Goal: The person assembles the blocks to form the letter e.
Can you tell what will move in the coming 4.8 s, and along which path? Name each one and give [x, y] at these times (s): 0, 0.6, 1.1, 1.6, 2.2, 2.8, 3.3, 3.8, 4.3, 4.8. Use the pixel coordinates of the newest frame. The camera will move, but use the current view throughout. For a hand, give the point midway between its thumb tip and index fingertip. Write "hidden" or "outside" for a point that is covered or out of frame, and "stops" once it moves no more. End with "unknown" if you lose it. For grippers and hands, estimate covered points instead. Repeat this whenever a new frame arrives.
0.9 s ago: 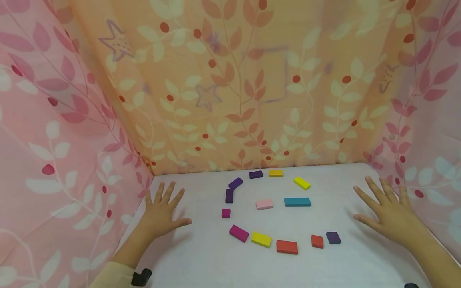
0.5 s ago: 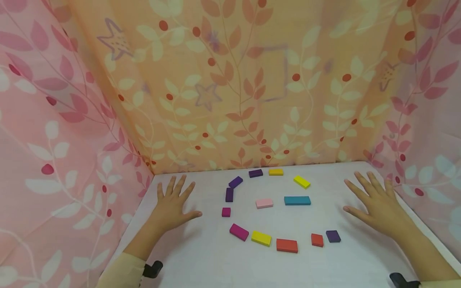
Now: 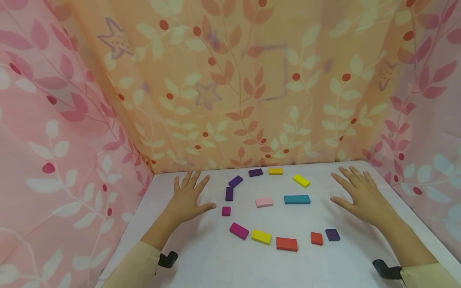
left hand: [211, 191] [229, 188] [244, 188] [257, 192] [263, 197] [267, 201] [268, 203] [269, 202] [272, 200] [272, 199]
right hand: [333, 189] [317, 185] [303, 185] [296, 189] [292, 195] [291, 199] stops

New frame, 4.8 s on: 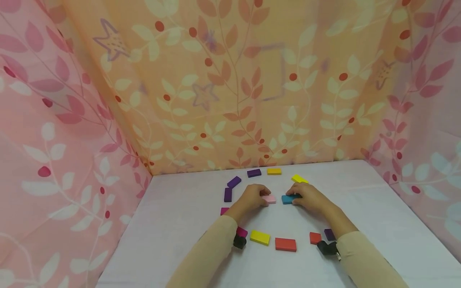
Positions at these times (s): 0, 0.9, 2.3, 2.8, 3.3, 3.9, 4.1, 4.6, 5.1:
right hand: [288, 200] [281, 198] [281, 198] [282, 198] [282, 198] [282, 194] [286, 184] [298, 177] [299, 179]

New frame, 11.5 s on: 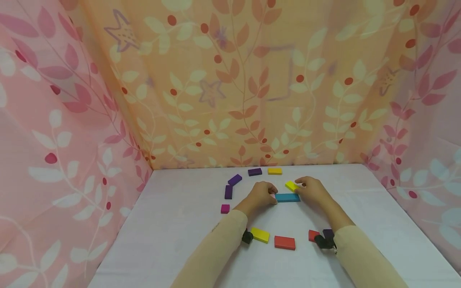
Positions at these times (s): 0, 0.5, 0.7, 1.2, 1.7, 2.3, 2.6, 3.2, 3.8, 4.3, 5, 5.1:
left hand: [278, 199] [278, 199] [278, 199] [278, 199] [278, 190] [274, 173] [273, 172] [274, 173] [273, 173] [273, 175] [266, 178] [267, 178]

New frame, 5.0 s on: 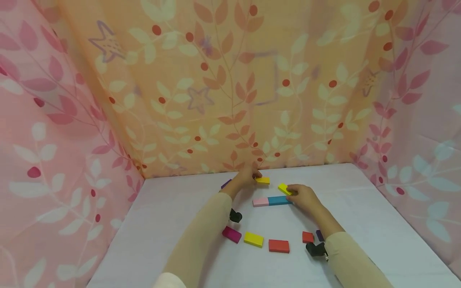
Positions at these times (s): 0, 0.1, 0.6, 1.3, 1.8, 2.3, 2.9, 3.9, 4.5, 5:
left hand: [258, 181] [259, 181] [260, 182] [264, 183] [267, 183] [268, 184] [268, 184] [268, 185] [262, 177] [246, 173]

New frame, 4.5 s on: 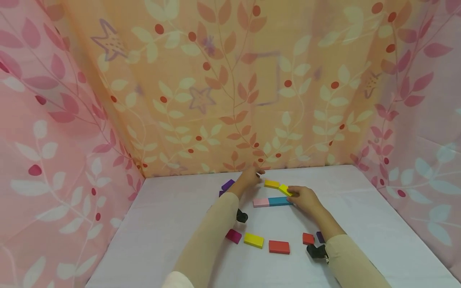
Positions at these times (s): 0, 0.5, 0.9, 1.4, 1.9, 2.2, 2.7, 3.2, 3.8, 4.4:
dark purple block: [246, 176] [246, 176] [248, 176] [249, 176] [248, 176] [248, 177] [248, 176] [251, 177] [251, 183] [256, 185]
left hand: [263, 178] [247, 173] [243, 174] [244, 177] [244, 178] [244, 177] [243, 176] [245, 178] [246, 184] [251, 187]

